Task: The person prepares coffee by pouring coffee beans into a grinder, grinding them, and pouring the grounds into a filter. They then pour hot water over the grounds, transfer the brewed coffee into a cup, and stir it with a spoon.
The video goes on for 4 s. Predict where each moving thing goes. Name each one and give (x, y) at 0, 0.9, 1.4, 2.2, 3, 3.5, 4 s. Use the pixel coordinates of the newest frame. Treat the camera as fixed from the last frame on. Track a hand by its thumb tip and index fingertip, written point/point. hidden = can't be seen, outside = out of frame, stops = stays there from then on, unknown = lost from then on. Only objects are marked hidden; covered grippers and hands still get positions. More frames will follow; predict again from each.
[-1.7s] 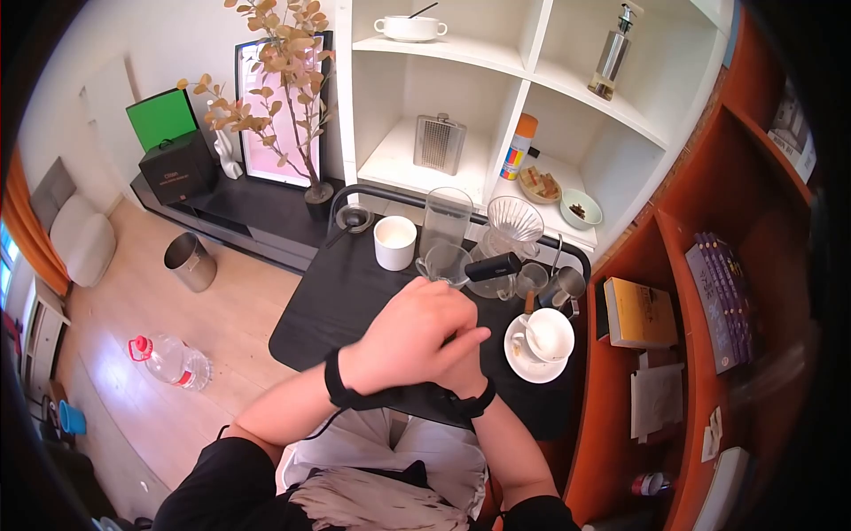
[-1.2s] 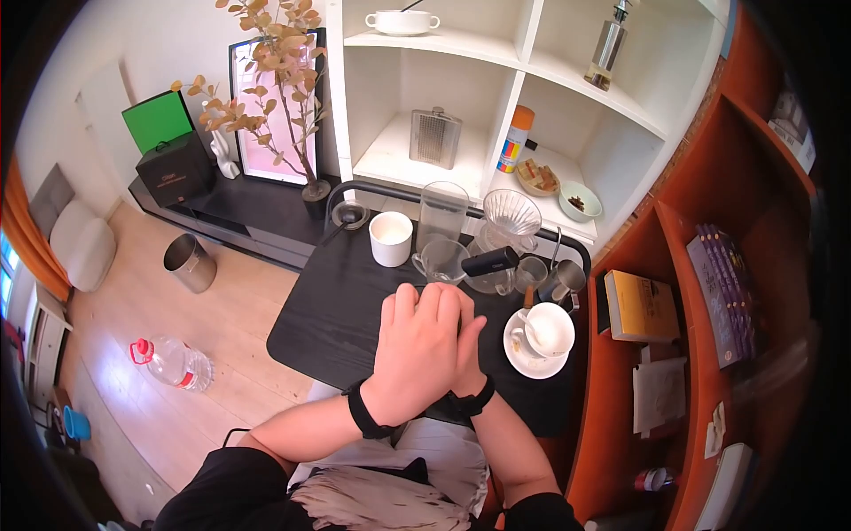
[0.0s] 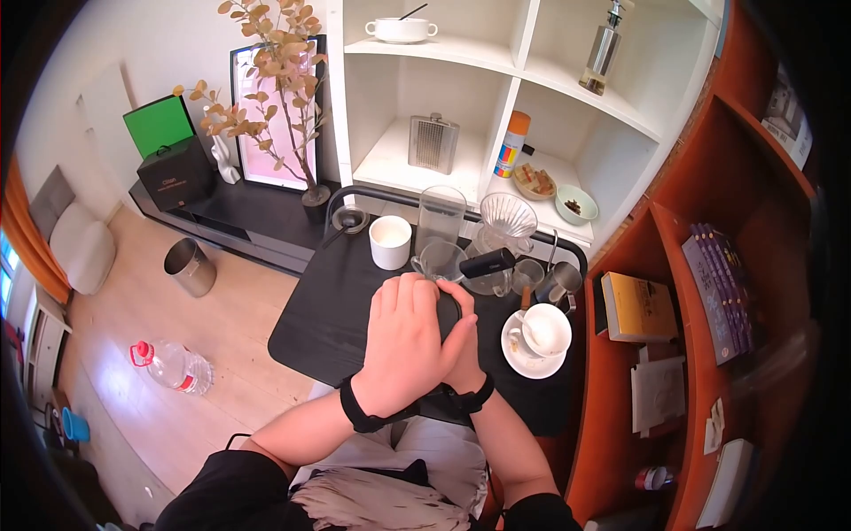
black coffee grinder top with crank: (445, 316) (436, 323) (423, 317) (396, 288) (400, 292) (386, 292) (378, 294)
glass grinder jar: hidden hidden hidden (370, 327) (366, 329) (374, 334) (389, 337)
left hand: (462, 320)/(437, 301) (436, 305)/(416, 299) (414, 341)/(404, 275) (385, 345)/(364, 298) (380, 354)/(365, 299) (366, 342)/(350, 275) (380, 340)/(365, 270)
right hand: (411, 330)/(438, 282) (395, 354)/(443, 288) (399, 353)/(440, 284) (358, 323)/(373, 286) (375, 341)/(389, 294) (378, 351)/(392, 298) (373, 351)/(386, 298)

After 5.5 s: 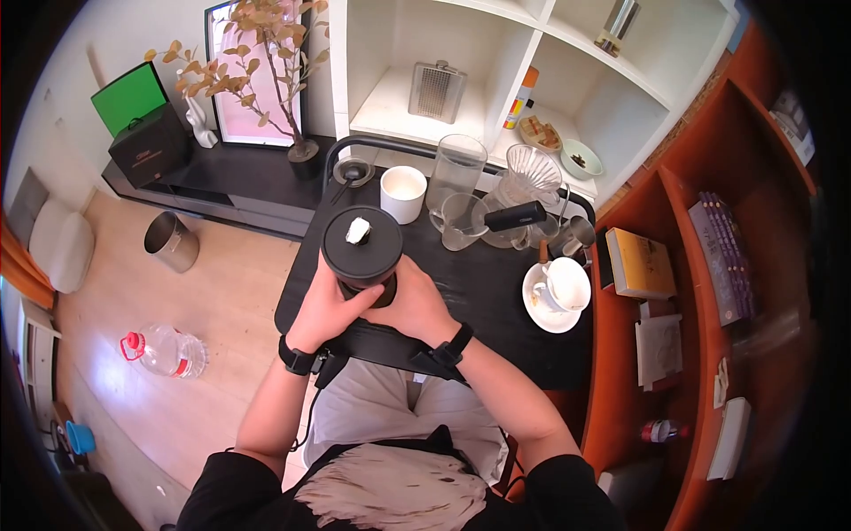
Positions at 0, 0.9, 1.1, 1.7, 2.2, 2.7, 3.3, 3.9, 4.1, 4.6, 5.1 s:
black coffee grinder top with crank: (362, 248) (364, 249) (365, 248) (367, 246) (366, 246) (355, 258) (387, 289) (362, 270) (351, 262) (353, 257) (336, 241)
glass grinder jar: (380, 295) (383, 297) (378, 297) (375, 300) (377, 299) (370, 307) (402, 336) (383, 318) (371, 315) (371, 308) (372, 305)
white handleless cup: (403, 194) (403, 194) (403, 194) (401, 206) (414, 252) stops
left hand: (379, 292)/(352, 237) (375, 290)/(356, 237) (376, 289)/(358, 238) (379, 287)/(355, 240) (376, 289)/(354, 242) (368, 302)/(352, 253) (404, 333)/(381, 272) (371, 321)/(358, 265) (369, 307)/(348, 252) (373, 299)/(342, 243) (370, 279)/(337, 239)
right hand: (365, 310)/(380, 257) (393, 305)/(388, 256) (415, 210)/(405, 185) (365, 176)/(386, 171) (382, 211)/(387, 205) (424, 268)/(418, 243) (379, 343)/(401, 290) (361, 323)/(395, 282) (351, 318)/(383, 276) (347, 315)/(383, 273) (351, 324)/(392, 281)

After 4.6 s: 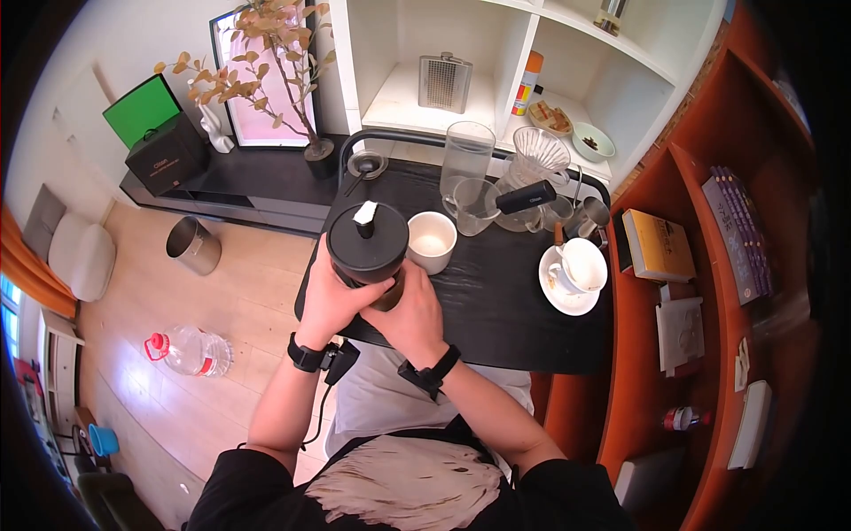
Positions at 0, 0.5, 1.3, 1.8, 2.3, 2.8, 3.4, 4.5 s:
black coffee grinder top with crank: (367, 243) (350, 228) (340, 210) stops
glass grinder jar: (387, 293) (388, 290) (478, 257) (480, 244) (477, 235) (462, 229) (454, 216) (423, 222)
left hand: (387, 283)/(356, 231) (384, 263)/(351, 226) (333, 219)/(355, 208) (358, 224)/(361, 203) (367, 227)/(352, 206) unknown
right hand: (364, 302)/(397, 259) (367, 309)/(407, 266) (461, 286)/(492, 232) (469, 272)/(493, 221) (471, 265)/(486, 210) (469, 257)/(469, 196) (479, 237)/(444, 183) (452, 210)/(407, 200)

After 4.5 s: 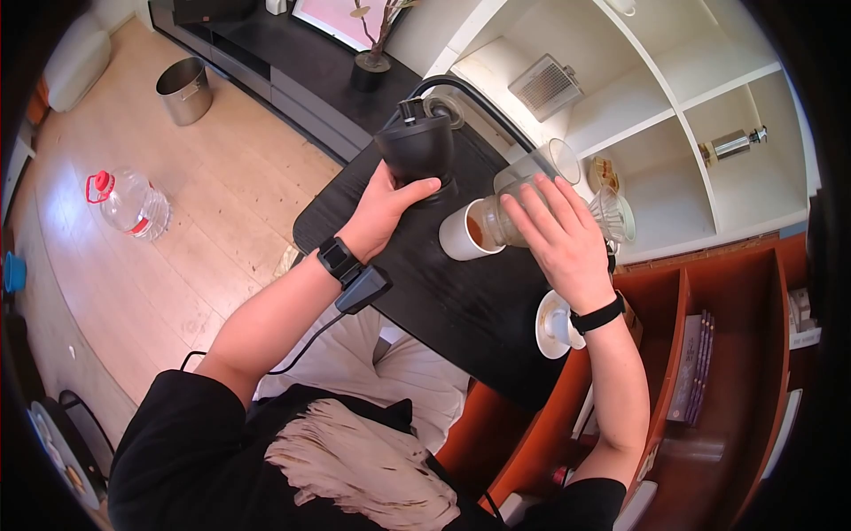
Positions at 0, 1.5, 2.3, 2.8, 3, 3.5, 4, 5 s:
black coffee grinder top with crank: (418, 150) (422, 153) (423, 148) (506, 125) (547, 136) (568, 151) (577, 142) (586, 149)
glass grinder jar: (507, 220) (512, 222) (529, 225) (547, 228) (540, 224) (543, 231) (531, 219) (553, 230)
left hand: (437, 181)/(428, 152) (440, 185)/(433, 155) (440, 181)/(432, 150) (527, 166)/(518, 138) (569, 183)/(557, 148) (573, 203)/(564, 158) (573, 191)/(566, 156) (589, 191)/(573, 154)
right hand: (537, 226)/(510, 192) (539, 231)/(518, 197) (542, 250)/(542, 201) (524, 251)/(575, 212) (512, 243)/(566, 211) (512, 235)/(571, 215) (517, 223)/(550, 199) (532, 225)/(586, 211)

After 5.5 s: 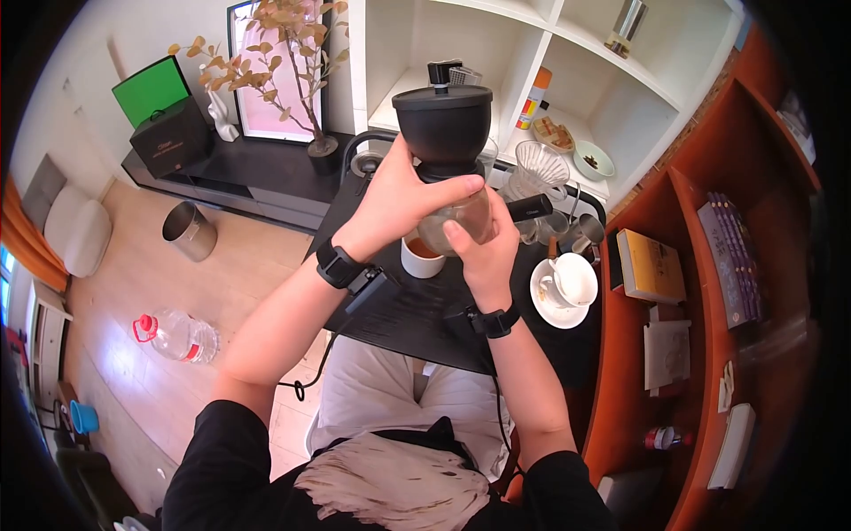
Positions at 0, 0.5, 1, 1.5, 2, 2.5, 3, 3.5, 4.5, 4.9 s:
black coffee grinder top with crank: (444, 126) (449, 140) (443, 147) (439, 142) (435, 150) (406, 200) (304, 189) (338, 168) (357, 150) (357, 150)
glass grinder jar: (455, 218) (447, 232) (442, 246) (439, 241) (440, 240) (425, 280) (332, 244) (356, 212) (362, 194) (362, 194)
left hand: (470, 182)/(444, 136) (453, 184)/(448, 142) (458, 197)/(474, 157) (467, 191)/(460, 157) (458, 202)/(456, 169) (440, 258)/(436, 194) (334, 218)/(326, 200) (363, 191)/(347, 175) (428, 281)/(388, 226) (428, 274)/(408, 230)
right hand: (443, 224)/(470, 182) (453, 234)/(454, 192) (462, 244)/(442, 201) (451, 241)/(446, 197) (429, 248)/(459, 194) (398, 308)/(438, 232) (433, 301)/(443, 275) (490, 277)/(471, 284) (484, 270)/(465, 279) (503, 291)/(490, 299)

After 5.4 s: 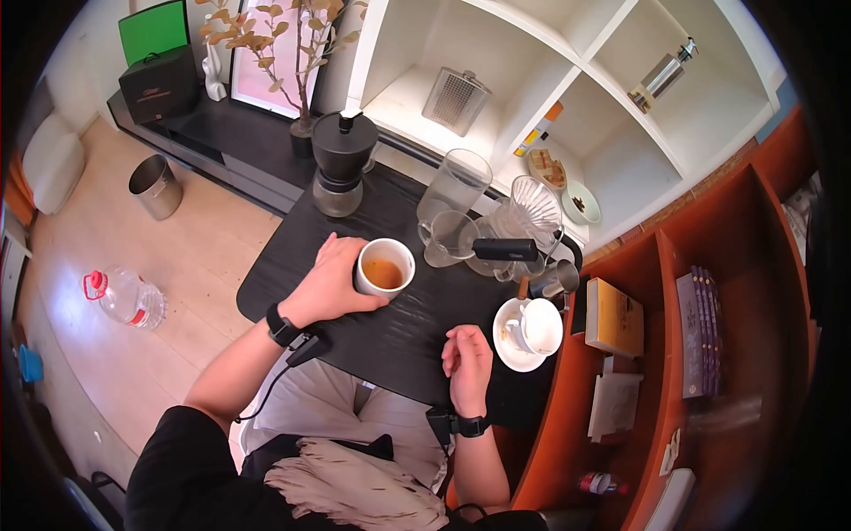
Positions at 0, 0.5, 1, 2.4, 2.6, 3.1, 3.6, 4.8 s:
white handleless cup: (384, 269) (385, 269) (411, 293) (466, 337) (470, 327) (466, 319) (460, 321) (455, 328)
small clear glass cup with handle: (449, 239) (449, 239) (449, 239) (381, 289) (382, 299) (391, 299) stops
black handheld milk frother: (504, 248) (504, 248) (504, 248) (435, 297) (436, 327) (443, 336) (350, 295) (341, 270)
left hand: (380, 300)/(372, 245) (378, 303)/(372, 245) (404, 329)/(395, 269) (353, 268)/(356, 289) (350, 276)/(355, 296) (396, 345)/(387, 283) (378, 304)/(376, 284) (365, 308)/(362, 285)
right hand: (462, 330)/(449, 335) (459, 329)/(447, 336) (424, 343)/(451, 313) (436, 353)/(478, 324) (439, 347)/(478, 319) (439, 341)/(476, 311) (433, 338)/(470, 310) (441, 357)/(467, 309)

